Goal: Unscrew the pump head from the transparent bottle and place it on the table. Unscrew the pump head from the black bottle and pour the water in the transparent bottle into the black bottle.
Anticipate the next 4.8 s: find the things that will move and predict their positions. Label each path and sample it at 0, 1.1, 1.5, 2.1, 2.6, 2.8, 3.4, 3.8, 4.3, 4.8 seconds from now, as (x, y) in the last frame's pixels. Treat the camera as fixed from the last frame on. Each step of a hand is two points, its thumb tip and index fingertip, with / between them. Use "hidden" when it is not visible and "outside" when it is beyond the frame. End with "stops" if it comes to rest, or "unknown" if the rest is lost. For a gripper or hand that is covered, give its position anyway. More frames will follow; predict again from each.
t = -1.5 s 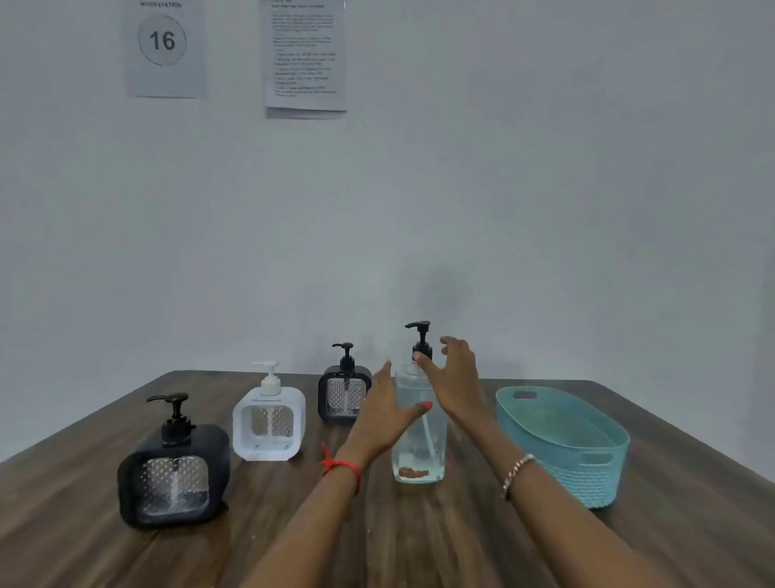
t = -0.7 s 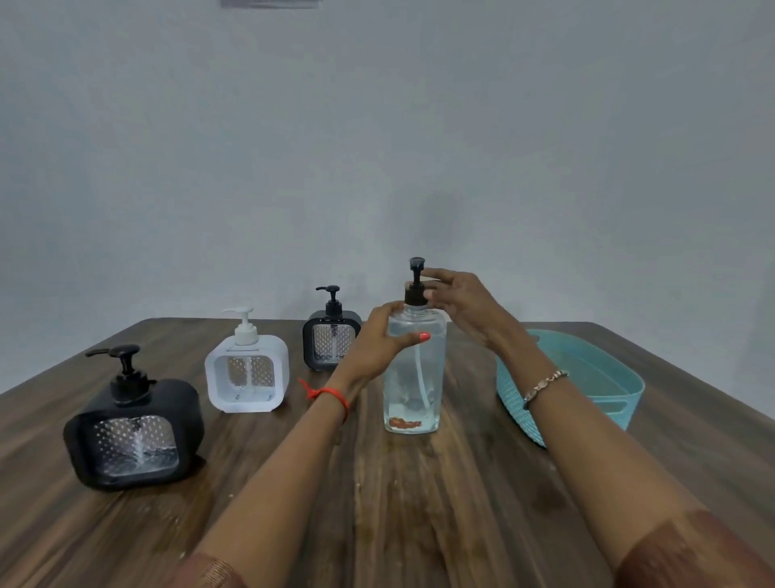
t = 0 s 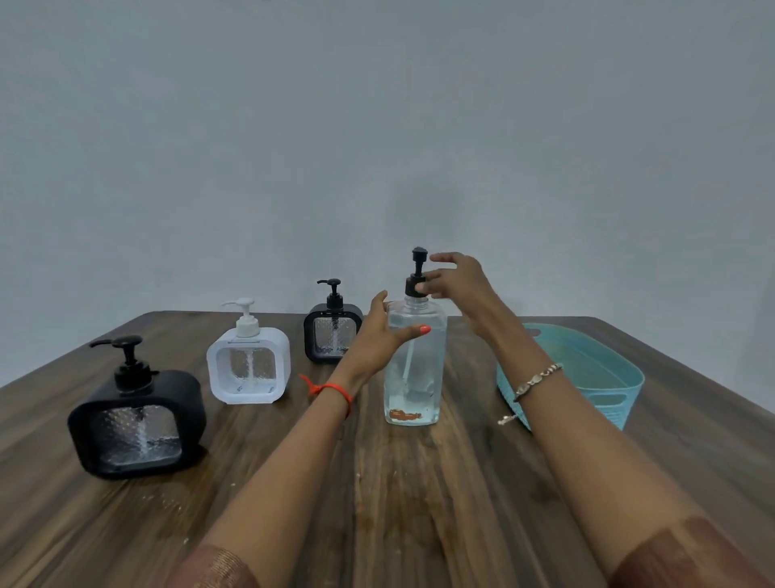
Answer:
black pump head with long tube: (417, 282) (418, 278) (423, 262) (476, 191) (550, 143) (585, 190) (489, 451) (435, 466) stops
left hand: (428, 324)/(387, 288) (428, 323)/(392, 295) (428, 323)/(392, 295) (427, 323)/(392, 294) (428, 321)/(390, 294) (428, 323)/(397, 295) (405, 361)/(364, 331) (325, 338)/(319, 319) (107, 336)/(51, 286) (140, 413)/(124, 369)
right hand: (418, 287)/(428, 263) (407, 289)/(407, 285) (414, 276)/(413, 264) (457, 196)/(464, 191) (522, 145)/(533, 142) (544, 200)/(576, 178) (491, 456)/(457, 425) (395, 399)/(368, 390) (106, 385)/(152, 345) (121, 378)/(131, 382)

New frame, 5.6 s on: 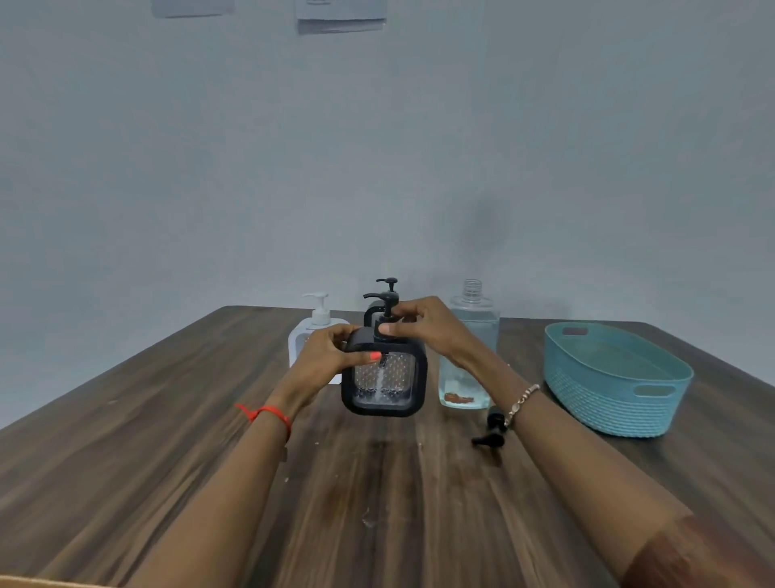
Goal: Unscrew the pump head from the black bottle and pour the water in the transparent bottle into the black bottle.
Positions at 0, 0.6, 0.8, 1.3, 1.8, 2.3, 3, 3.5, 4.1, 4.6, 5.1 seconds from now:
tall transparent bottle: (472, 342) (472, 342) (472, 342) (472, 342) (472, 342) (472, 342) (472, 342) (472, 342) (469, 350) (469, 345) (480, 323)
black square bottle: (384, 375) (380, 380) (380, 391) (390, 380) (382, 375) (379, 378) (370, 381) (358, 352) (399, 345) stops
black pump head with short tube: (387, 318) (385, 321) (387, 328) (402, 320) (384, 317) (388, 319) (412, 273) (409, 428) (411, 417) stops
left hand: (378, 359)/(372, 336) (375, 370)/(369, 335) (367, 373)/(375, 344) (390, 365)/(381, 337) (374, 359)/(369, 335) (376, 361)/(366, 335) (365, 367)/(356, 340) (353, 332)/(334, 314) (393, 330)/(387, 313) (399, 330)/(388, 311) (412, 332)/(392, 308)
right hand: (378, 331)/(380, 326) (362, 341)/(375, 338) (378, 349)/(373, 341) (375, 330)/(398, 333) (384, 327)/(390, 303) (372, 324)/(400, 305) (400, 274)/(404, 268) (421, 423)/(394, 411) (461, 344)/(485, 314) (448, 348)/(468, 315) (459, 337)/(469, 285)

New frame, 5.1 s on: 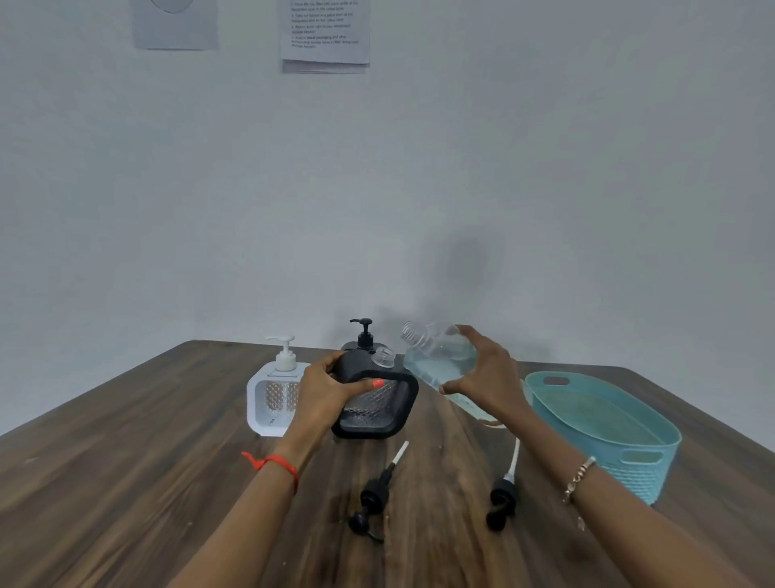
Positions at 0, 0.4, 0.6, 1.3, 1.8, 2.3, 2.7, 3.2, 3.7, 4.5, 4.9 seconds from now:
black square bottle: (374, 398) (372, 398) (367, 386) (367, 382) (370, 384) (368, 390) (370, 394) (371, 398) (371, 398) (369, 403) (366, 404)
left hand: (382, 385)/(361, 357) (382, 388)/(357, 359) (383, 380)/(354, 349) (398, 367)/(365, 346) (404, 373)/(373, 358) (398, 380)/(371, 358) (399, 387)/(364, 359) (398, 388)/(364, 362) (395, 388)/(363, 364) (392, 394)/(357, 366) (389, 395)/(352, 366)
right hand: (433, 391)/(445, 333) (438, 391)/(448, 331) (436, 394)/(447, 334) (439, 398)/(446, 340) (446, 398)/(448, 338) stops

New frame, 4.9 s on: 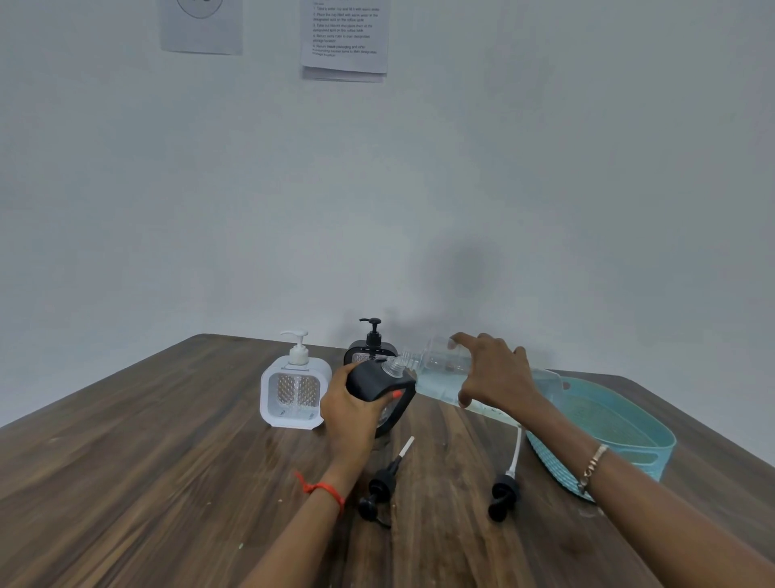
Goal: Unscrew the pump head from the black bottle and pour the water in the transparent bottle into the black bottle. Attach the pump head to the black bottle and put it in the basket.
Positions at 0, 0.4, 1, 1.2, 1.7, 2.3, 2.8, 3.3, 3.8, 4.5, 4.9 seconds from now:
tall transparent bottle: (472, 379) (472, 379) (468, 378) (467, 379) (459, 391) (461, 403) (468, 411) (491, 438) stops
black square bottle: (378, 398) (378, 399) (376, 399) (375, 401) (371, 406) (372, 402) (374, 404) (370, 403) (363, 405) (385, 404) (393, 398)
black pump head with short tube: (383, 484) (383, 484) (383, 484) (383, 484) (383, 484) (383, 484) (383, 484) (380, 493) (417, 361) (429, 254) (398, 312)
left hand: (400, 390)/(365, 361) (400, 387)/(364, 361) (398, 389)/(361, 363) (397, 392)/(360, 364) (390, 388)/(356, 367) (378, 386)/(353, 365) (378, 387)/(353, 366) (370, 386)/(351, 366) (359, 387)/(345, 365) (380, 386)/(367, 358) (390, 380)/(378, 351)
right hand: (456, 399)/(450, 340) (456, 399)/(449, 340) (457, 400)/(448, 341) (457, 402)/(446, 343) (444, 406)/(444, 351) (445, 408)/(458, 374) (451, 412)/(452, 377) (405, 490)/(364, 473) (416, 367)/(411, 350) (430, 248)/(431, 242) (395, 310)/(400, 301)

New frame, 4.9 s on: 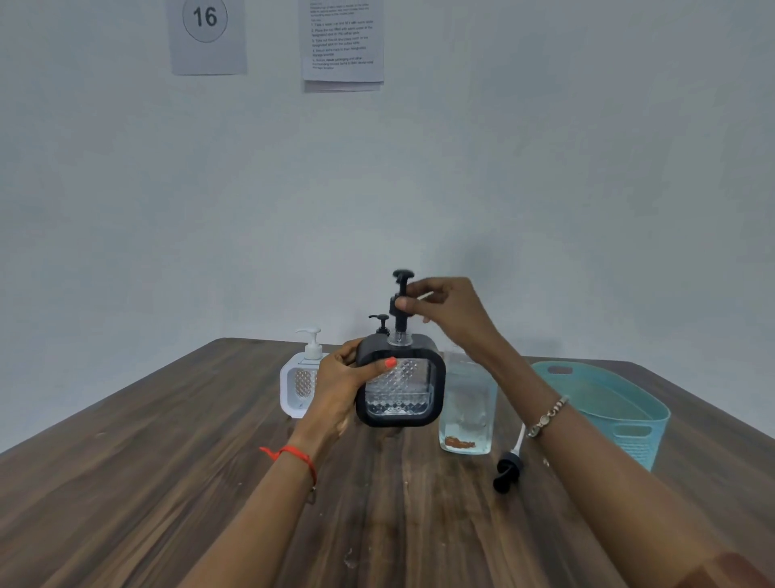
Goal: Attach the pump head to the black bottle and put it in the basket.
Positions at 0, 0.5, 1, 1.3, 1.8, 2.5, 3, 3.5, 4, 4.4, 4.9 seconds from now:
black square bottle: (400, 382) (397, 380) (402, 389) (398, 392) (404, 387) (408, 395) (406, 397) (431, 399) (544, 380) (620, 366) (606, 392)
black pump head with short tube: (401, 304) (393, 323) (402, 332) (400, 331) (414, 330) (413, 335) (410, 341) (434, 340) (558, 319) (637, 308) (615, 350)
left hand: (395, 365)/(384, 341) (390, 361)/(384, 344) (395, 367)/(389, 348) (393, 371)/(387, 350) (412, 371)/(393, 346) (409, 378)/(397, 352) (406, 381)/(395, 356) (426, 380)/(422, 357) (563, 355)/(542, 334) (645, 341)/(610, 319) (622, 379)/(598, 364)
right hand: (397, 302)/(401, 294) (425, 300)/(424, 318) (409, 344)/(400, 323) (386, 350)/(399, 329) (388, 337)/(405, 329) (392, 341)/(396, 338) (408, 316)/(417, 308) (443, 315)/(426, 311) (572, 332)/(568, 337) (678, 350)/(669, 324) (672, 386)/(648, 379)

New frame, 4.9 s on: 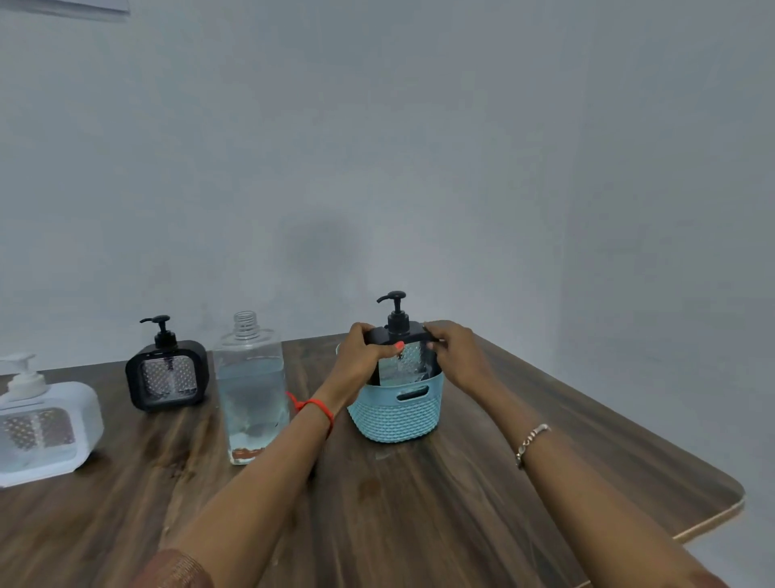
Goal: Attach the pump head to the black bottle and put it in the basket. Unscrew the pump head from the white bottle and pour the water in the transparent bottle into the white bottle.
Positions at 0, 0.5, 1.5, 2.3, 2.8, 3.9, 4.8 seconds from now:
black square bottle: (402, 358) (399, 377) (407, 373) stops
black pump head with short tube: (397, 318) (399, 351) stops
white square bottle: (39, 434) (39, 434) (39, 434) (48, 433) (61, 431) (105, 417) (78, 443)
white pump head: (25, 382) (25, 382) (25, 382) (23, 378) (41, 369) (87, 340) (107, 299)
left hand: (401, 345)/(383, 334) (401, 375)/(383, 374) (172, 356)/(167, 327) (29, 419)/(15, 404) (36, 419)/(23, 403) (74, 402)/(66, 378) (42, 429)/(49, 400)
right hand: (439, 344)/(424, 340) (429, 369)/(416, 370) (205, 346)/(202, 329) (10, 391)/(55, 364) (2, 386)/(48, 392) (44, 359)/(104, 330) (96, 315)/(89, 303)

